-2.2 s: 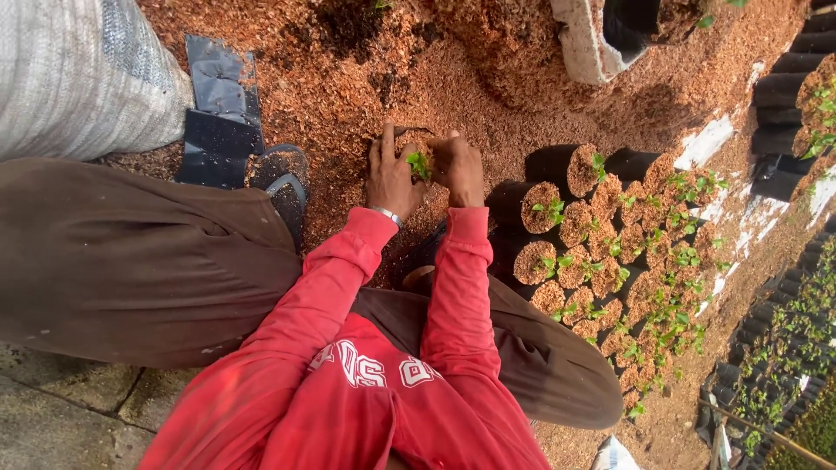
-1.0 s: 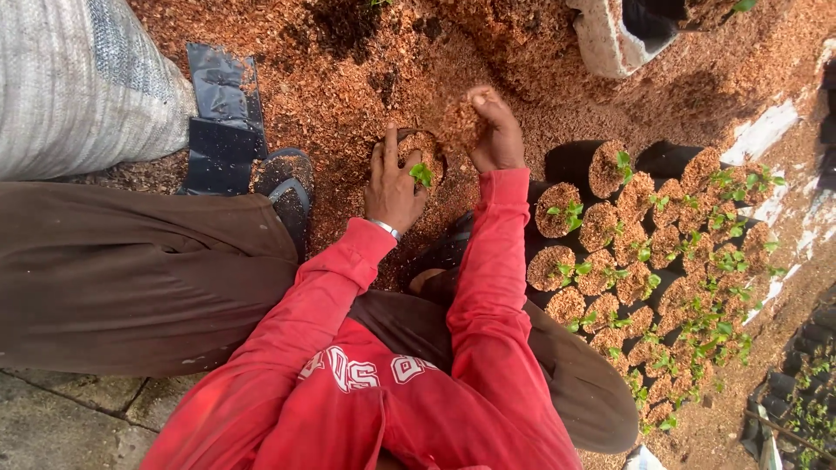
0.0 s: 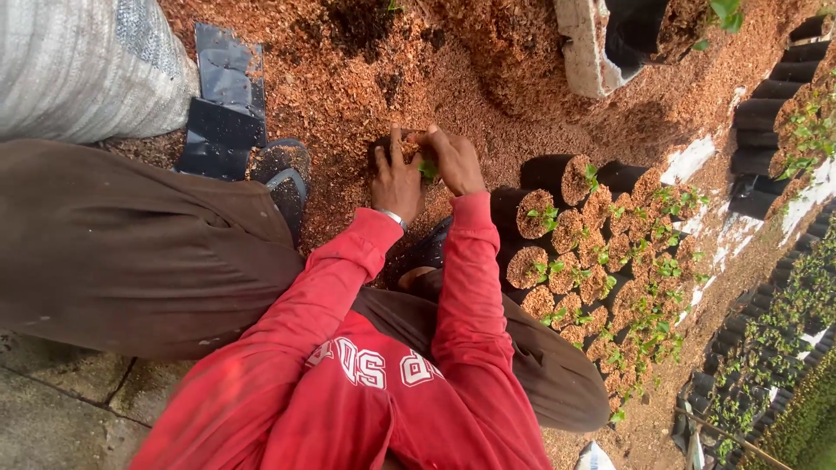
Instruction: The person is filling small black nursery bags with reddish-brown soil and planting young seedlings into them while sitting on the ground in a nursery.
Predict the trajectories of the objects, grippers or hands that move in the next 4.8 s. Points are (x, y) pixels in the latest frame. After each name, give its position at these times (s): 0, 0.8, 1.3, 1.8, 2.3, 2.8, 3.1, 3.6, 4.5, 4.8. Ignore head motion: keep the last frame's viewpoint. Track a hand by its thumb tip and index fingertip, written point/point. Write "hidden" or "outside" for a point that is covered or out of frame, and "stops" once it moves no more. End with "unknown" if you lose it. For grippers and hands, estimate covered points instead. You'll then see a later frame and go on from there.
black nursery bag with soil and seedling: (415, 157) (414, 156) (414, 156) (403, 144) (398, 146) (405, 150) (412, 141) (405, 130) (405, 141) (404, 143)
left hand: (413, 186)/(417, 154) (410, 186)/(412, 137) (415, 183)/(387, 129) (379, 159)/(368, 114) (376, 157)/(363, 138) (380, 138)/(376, 125) (395, 157)/(393, 119) (422, 176)/(402, 109) (410, 171)/(412, 133) (412, 171)/(414, 136)
right hand: (444, 125)/(427, 142) (460, 135)/(441, 146) (450, 138)/(440, 132) (422, 160)/(429, 152) (425, 154)/(428, 122) (420, 161)/(430, 146) (461, 134)/(456, 123) (498, 59)/(498, 65) (485, 73)/(469, 70) (492, 71)/(476, 67)

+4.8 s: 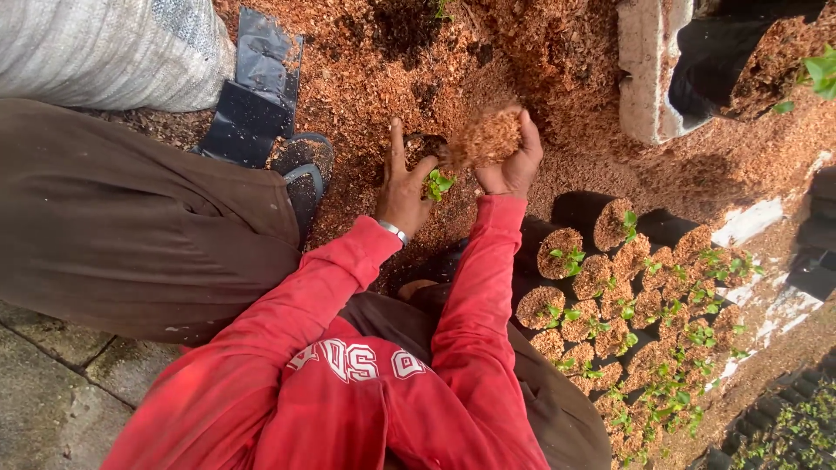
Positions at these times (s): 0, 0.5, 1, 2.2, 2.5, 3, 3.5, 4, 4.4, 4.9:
left hand: (430, 196)/(438, 162) (424, 196)/(434, 171) (416, 192)/(434, 168) (423, 194)/(442, 148) (423, 189)/(432, 156) (406, 182)/(400, 135) (404, 157)/(405, 136) (407, 155)/(405, 146) (416, 183)/(417, 139) (432, 182)/(436, 159)
right hand: (529, 113)/(513, 106) (438, 142)/(427, 144) (462, 135)/(438, 151) (474, 139)/(455, 154) (463, 164)/(465, 148) (449, 158)/(453, 161) (456, 157)/(461, 159) (457, 171)/(463, 171) (460, 151)/(463, 150) (456, 146)/(461, 144)

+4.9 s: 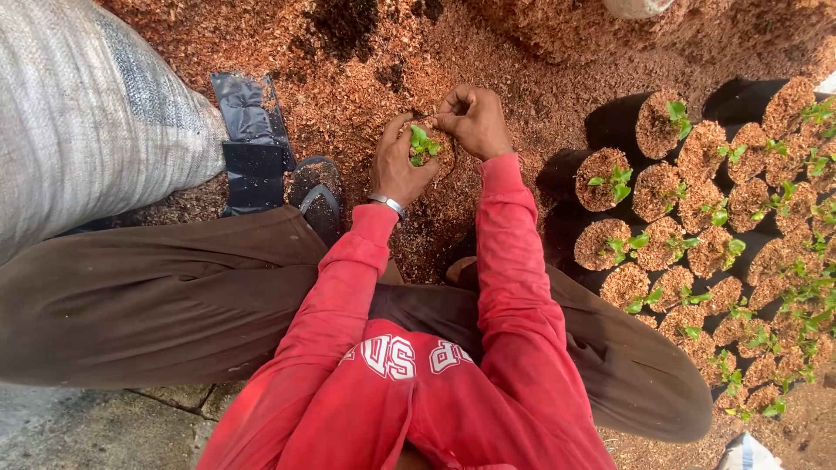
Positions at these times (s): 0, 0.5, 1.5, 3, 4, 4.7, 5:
black nursery bag with soil and seedling: (423, 145) (424, 138) (422, 139) (422, 142) (424, 144) (430, 162) (434, 129)
left hand: (431, 163)/(426, 139) (429, 155)/(419, 133) (435, 161)/(426, 143) (437, 167)/(424, 145) (407, 158)/(402, 123) (405, 145)/(410, 119) (414, 149)/(403, 108)
right hand: (439, 118)/(442, 114) (479, 114)/(479, 120) (443, 111)/(438, 92) (446, 135)/(424, 128) (464, 137)/(440, 127) (467, 140)/(458, 140) (481, 101)/(461, 109)

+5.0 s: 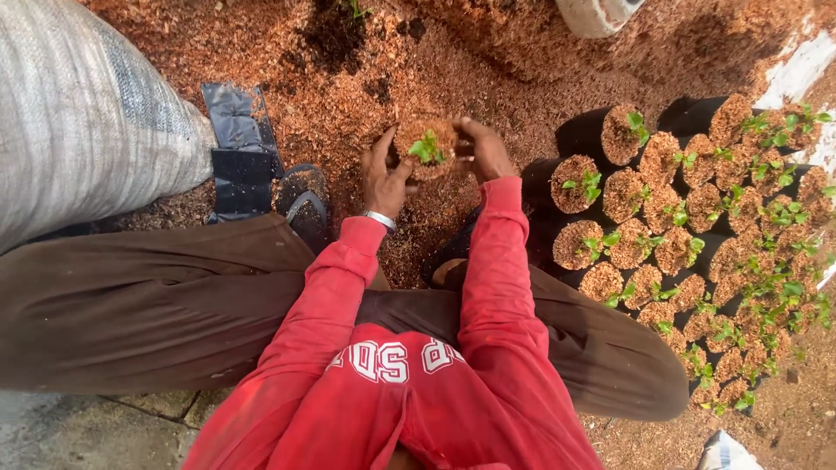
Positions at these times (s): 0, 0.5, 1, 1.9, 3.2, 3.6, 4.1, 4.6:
black nursery bag with soil and seedling: (426, 146) (423, 146) (421, 144) (422, 146) (415, 140) (423, 137) (427, 139) (456, 96)
left hand: (408, 165)/(396, 128) (412, 170)/(398, 128) (427, 162)/(428, 137) (400, 159)/(401, 130) (416, 166)/(408, 122) (392, 144)/(397, 122) (395, 143)/(388, 143) (410, 93)/(409, 91)
right hand: (469, 119)/(449, 129) (451, 134)/(446, 119) (439, 136)/(432, 122) (432, 82)/(436, 57) (437, 121)/(416, 111) (462, 110)/(447, 98) (453, 149)/(453, 153) (500, 113)/(495, 121)

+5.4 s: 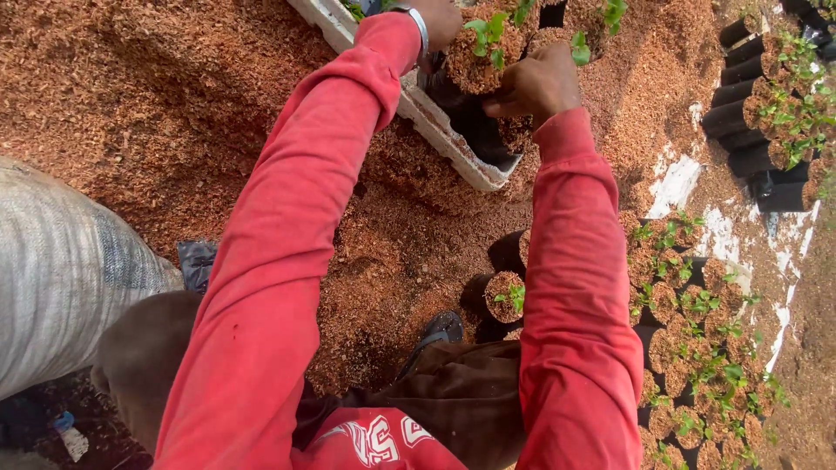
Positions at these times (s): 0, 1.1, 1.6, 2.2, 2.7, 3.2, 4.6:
black nursery bag with soil and seedling: (481, 63) (447, 76) stops
left hand: (445, 20)/(443, 26) (233, 178)/(221, 181) (206, 359)/(170, 362) (203, 369)/(200, 378) (150, 385)/(143, 391) (35, 426)/(27, 428) outside
right hand: (496, 87)/(499, 89) (319, 259)/(324, 257) (285, 366)/(261, 326) (297, 322)/(278, 296) (325, 295)/(314, 276) (337, 241)/(331, 234) (316, 337)/(323, 333)

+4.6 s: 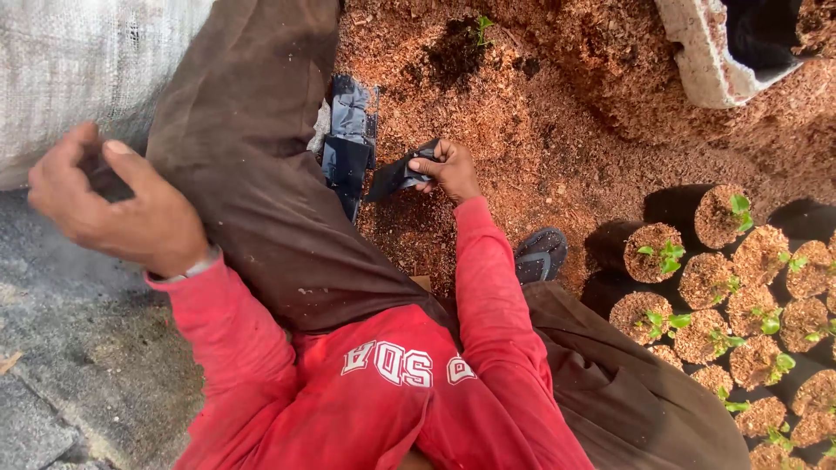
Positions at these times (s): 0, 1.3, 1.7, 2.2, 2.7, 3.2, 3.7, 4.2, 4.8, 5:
empty black plastic nursery bag: (401, 174) (452, 163) (453, 162) (436, 164) (449, 169) (445, 170) (444, 145) (444, 136) (446, 158) (446, 170)
left hand: (111, 145)/(94, 131) (412, 159)/(417, 141) (424, 152)/(425, 139) (440, 181)/(442, 178) (437, 190)/(453, 175) (439, 185)/(462, 158) (412, 146)/(426, 111) (413, 142)/(423, 106) (425, 163)/(448, 132) (430, 165)/(447, 140)
right hand: (414, 160)/(422, 160) (492, 159)/(499, 166) (494, 171)/(498, 154) (428, 212)/(436, 208) (443, 192)/(448, 186) (435, 176)/(432, 175) (507, 181)/(488, 173) (515, 185)/(502, 174) (563, 151)/(548, 152) (574, 136)/(553, 149)

